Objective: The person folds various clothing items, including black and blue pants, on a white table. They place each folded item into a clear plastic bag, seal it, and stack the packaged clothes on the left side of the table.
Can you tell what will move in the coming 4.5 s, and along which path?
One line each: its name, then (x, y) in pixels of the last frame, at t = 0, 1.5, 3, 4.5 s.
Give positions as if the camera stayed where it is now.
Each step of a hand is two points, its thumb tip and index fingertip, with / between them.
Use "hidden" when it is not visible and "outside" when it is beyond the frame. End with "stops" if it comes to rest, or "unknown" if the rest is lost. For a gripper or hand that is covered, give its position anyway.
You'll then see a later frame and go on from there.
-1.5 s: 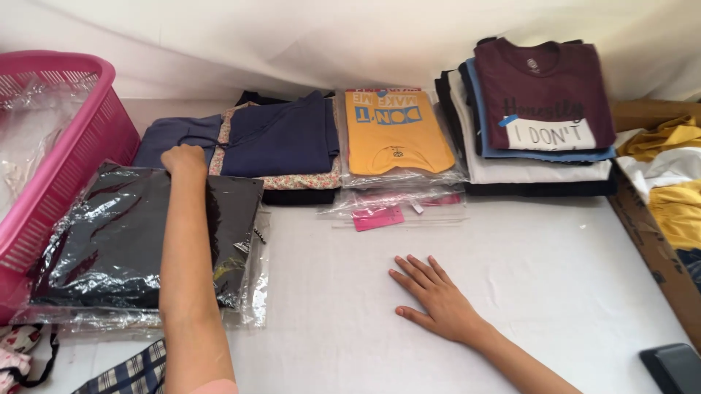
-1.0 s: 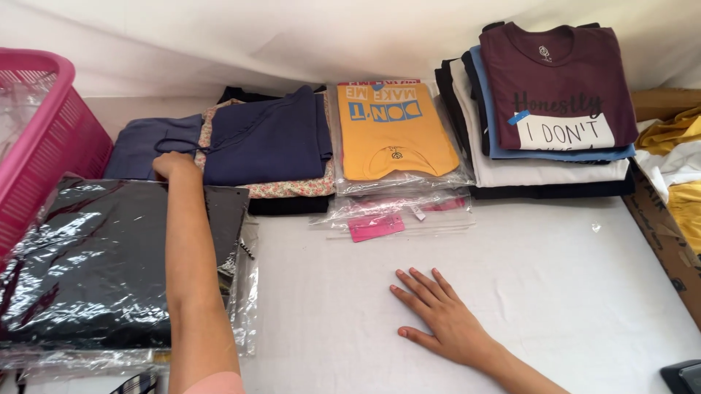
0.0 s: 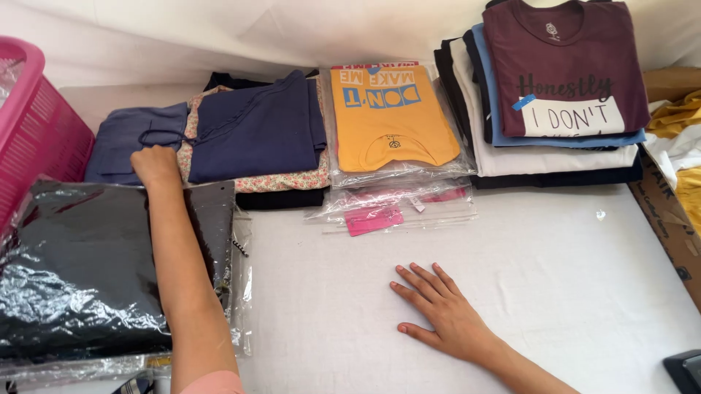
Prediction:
folded blue pants: (134, 140) (441, 328) (489, 321) (457, 321)
left hand: (163, 163)/(161, 162) outside/(479, 363) (458, 304)/(450, 287) (452, 330)/(437, 286)
right hand: (397, 328)/(391, 282) (575, 335)/(568, 315) (519, 290)/(504, 250) (455, 315)/(461, 271)

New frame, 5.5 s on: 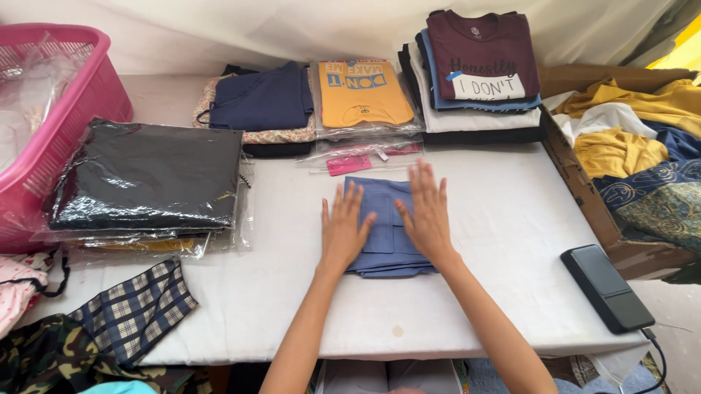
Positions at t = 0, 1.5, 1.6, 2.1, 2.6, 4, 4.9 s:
clear plastic bag: hidden outside outside outside outside (368, 176) (409, 181)
left hand: (371, 215)/(356, 189) (28, 167)/(17, 177) (23, 160)/(1, 154) outside outside (382, 250)/(394, 238) (380, 251)/(385, 250)
right hand: (397, 201)/(413, 166) (370, 234)/(377, 201) (369, 236)/(377, 202) (368, 238)/(376, 205) (366, 236)/(375, 203) (435, 187)/(433, 177) (453, 193)/(480, 169)

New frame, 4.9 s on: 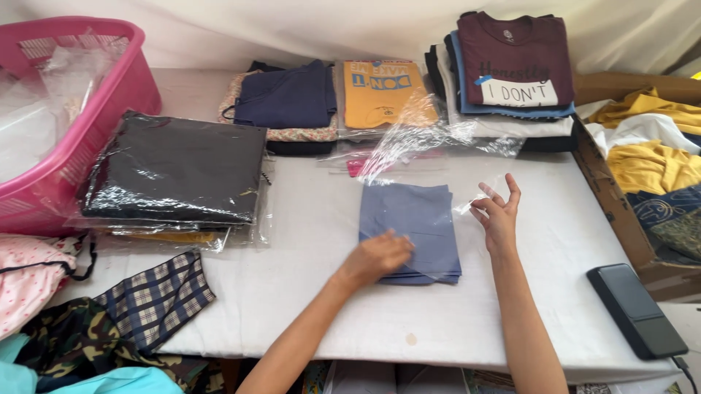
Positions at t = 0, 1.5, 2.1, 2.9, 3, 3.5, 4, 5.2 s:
folded blue pants: (409, 232) (409, 232) (405, 232) (451, 224) (452, 226) (512, 222) (535, 210) (491, 228)
clear plastic bag: (435, 186) (365, 191) (343, 191) (342, 194) (343, 195) (340, 205) (353, 219) (354, 226)
left hand: (401, 256)/(406, 255) (363, 228)/(348, 196) (364, 232)/(350, 197) (365, 239)/(353, 204) (364, 241)/(354, 206) (385, 244)/(402, 218) (413, 291)/(406, 273) (424, 245)/(422, 226)
right hand: (480, 200)/(510, 177) (447, 209)/(446, 210) (419, 231)/(443, 199) (464, 221)/(485, 192) (467, 221)/(486, 193) (525, 217)/(546, 174) (552, 210)/(590, 166) (518, 226)/(532, 201)

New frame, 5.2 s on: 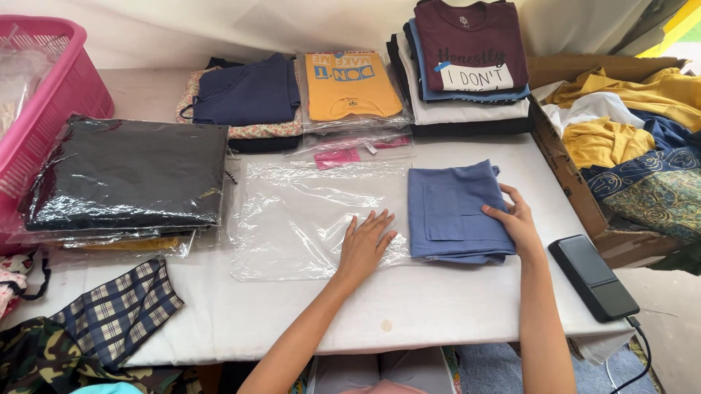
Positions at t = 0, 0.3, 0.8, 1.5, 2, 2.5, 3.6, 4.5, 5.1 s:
folded blue pants: (458, 212) (459, 214) (444, 209) (444, 211) (444, 214) (439, 215) (437, 212) (414, 221) (385, 222)
right hand: (483, 209)/(495, 184) (485, 209)/(490, 189) (472, 200)/(482, 183) (468, 208)/(490, 189) (457, 224)/(485, 194) (414, 233)/(412, 200) (414, 241)/(403, 216) (397, 262)/(388, 226) (381, 260)/(367, 233)

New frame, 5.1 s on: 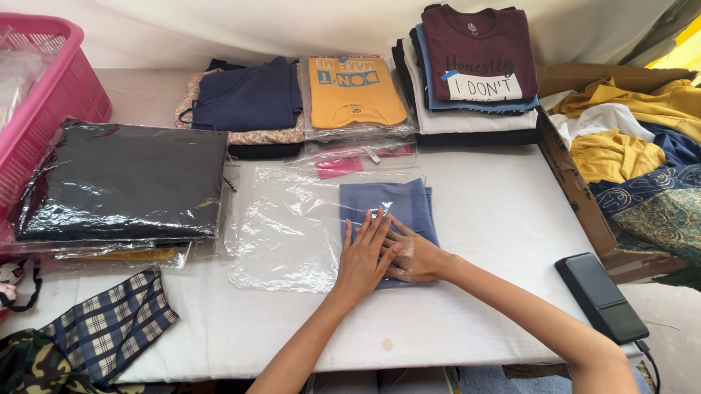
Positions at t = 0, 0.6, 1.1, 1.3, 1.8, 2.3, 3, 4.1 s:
folded blue pants: (387, 231) (372, 228) (359, 226) (357, 226) (366, 240) (317, 226) (300, 221) (346, 225)
clear plastic bag: (331, 228) (330, 229) (336, 230) (336, 229) (349, 238) (346, 240) (343, 240) (379, 270)
left hand: (399, 248)/(387, 214) (402, 251)/(390, 216) (401, 247)/(384, 209) (403, 248)/(385, 209) (405, 251)/(396, 213) (409, 265)/(400, 221) (367, 243)/(348, 210) (320, 284)/(283, 258)
right hand: (382, 270)/(368, 241) (396, 258)/(381, 223) (412, 229)/(391, 210) (409, 250)/(409, 215) (416, 276)/(401, 249) (382, 268)/(367, 238) (426, 255)/(417, 234) (428, 232)/(426, 239)

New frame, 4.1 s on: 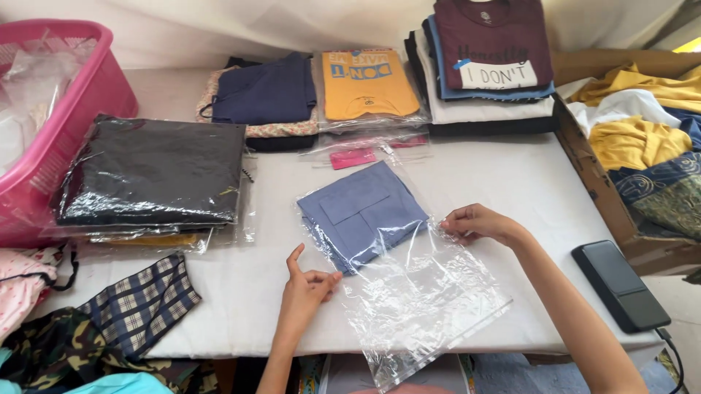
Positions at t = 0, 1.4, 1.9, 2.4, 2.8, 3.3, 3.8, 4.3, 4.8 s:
folded blue pants: (363, 216) (396, 161) (390, 204) (390, 204) (390, 204) (390, 204) (393, 204) stops
clear plastic bag: (394, 260) (396, 161) (391, 205) (391, 205) (391, 205) (391, 205) (394, 205) stops
left hand: (336, 271)/(302, 246) (321, 182)/(302, 160) (332, 253)/(332, 212) (360, 255)/(361, 223) (392, 223)/(379, 191) (392, 226)/(378, 193) (369, 202)/(351, 174) (346, 204)/(314, 186) (365, 204)/(359, 199)
right hand: (444, 224)/(443, 231) (478, 147)/(492, 141) (473, 227)/(460, 223) (431, 241)/(425, 212) (401, 215)/(399, 184) (397, 219)/(397, 187) (398, 214)/(400, 186) (438, 200)/(451, 186) (444, 202)/(454, 176)

